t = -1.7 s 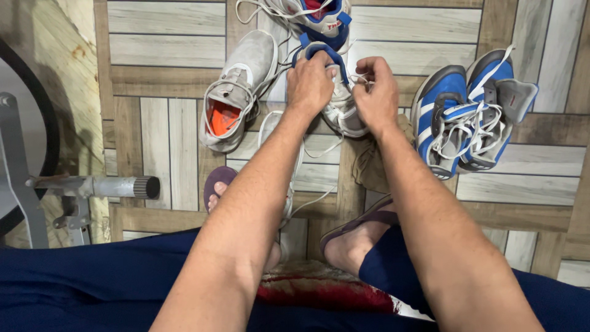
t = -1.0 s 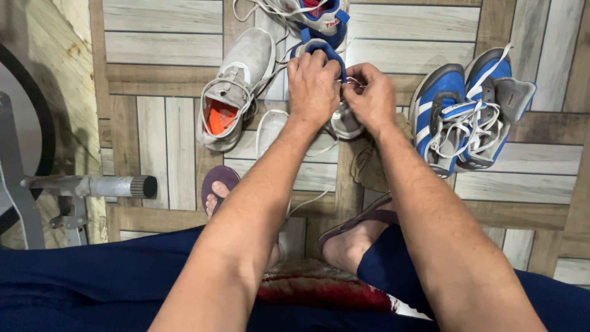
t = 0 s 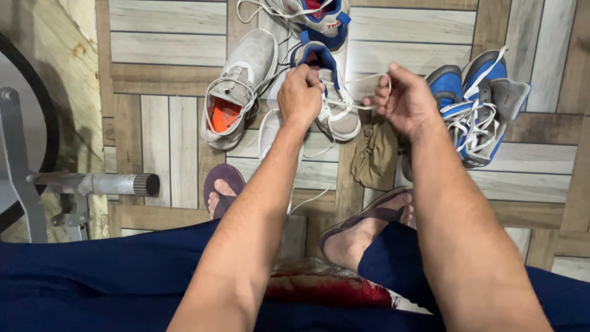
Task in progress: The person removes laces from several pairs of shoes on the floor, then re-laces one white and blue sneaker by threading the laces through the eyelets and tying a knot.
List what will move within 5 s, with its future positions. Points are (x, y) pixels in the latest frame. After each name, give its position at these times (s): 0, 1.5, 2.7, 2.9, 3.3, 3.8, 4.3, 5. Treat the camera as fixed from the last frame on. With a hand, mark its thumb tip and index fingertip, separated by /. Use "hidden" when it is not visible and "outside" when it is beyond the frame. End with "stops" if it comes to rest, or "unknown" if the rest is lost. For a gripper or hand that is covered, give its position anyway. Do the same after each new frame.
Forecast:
white shoelace: (360, 100) (335, 113) (334, 109) (338, 109) (338, 106) (339, 101) (331, 95) (332, 105)
left hand: (321, 85)/(314, 84) (321, 85)/(318, 82) (286, 67)/(288, 60) (323, 91)/(323, 88) (321, 87)/(320, 84) (309, 74)/(307, 74) (312, 78)/(310, 76) (308, 86)/(310, 78)
right hand: (386, 70)/(381, 83) (339, 138)/(353, 101) (342, 137)/(353, 102) (339, 127)/(352, 98) (340, 114)/(343, 92) (345, 104)/(349, 94) (334, 95)/(338, 94) (338, 98)/(336, 96)

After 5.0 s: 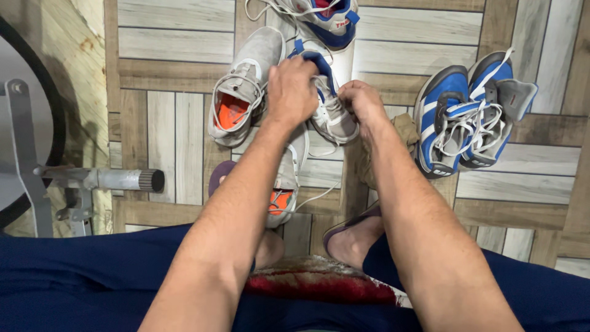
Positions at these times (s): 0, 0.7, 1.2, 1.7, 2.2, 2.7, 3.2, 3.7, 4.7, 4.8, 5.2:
white and blue sneaker: (327, 98) (326, 97) (324, 97) (320, 97) (318, 99) (323, 99) (335, 94) (347, 102) (346, 96) stops
white shoelace: (336, 103) (336, 101) (331, 102) (327, 97) (329, 103) (333, 107) (350, 97) (347, 77) (375, 106) (376, 105) (348, 100)
left hand: (311, 83)/(314, 76) (320, 91)/(320, 83) (324, 91)/(323, 88) (320, 89)/(322, 85) (320, 92)/(321, 87) (322, 86)/(320, 86) (330, 81)/(323, 77) (347, 59)/(337, 60) (344, 71)/(338, 71) (340, 77)/(335, 75) (345, 77)/(339, 74)
right hand: (341, 96)/(339, 94) (341, 104)/(346, 96) (331, 109)/(339, 97) (332, 90)/(335, 89) (334, 94)/(329, 98) (330, 109)/(342, 105) (357, 101)/(368, 99) (347, 76)/(345, 65) (387, 62)/(378, 58) (389, 62)/(381, 60) (352, 88)/(350, 87)

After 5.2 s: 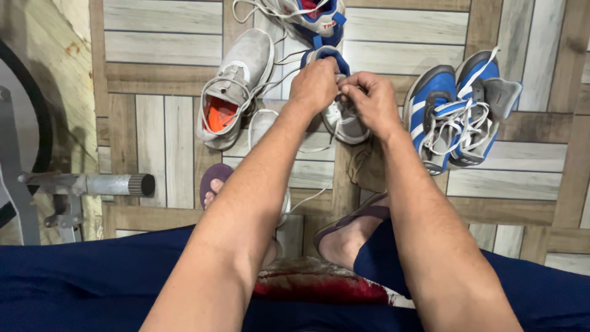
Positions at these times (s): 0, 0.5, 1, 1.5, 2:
left hand: (337, 77)/(331, 74) (341, 80)/(332, 73) (334, 85)/(332, 74) (343, 94)/(340, 79) (339, 92)/(339, 81)
right hand: (344, 88)/(342, 87) (357, 85)/(356, 80) (345, 79)/(347, 76) (358, 74)/(359, 72) (359, 85)/(357, 80)

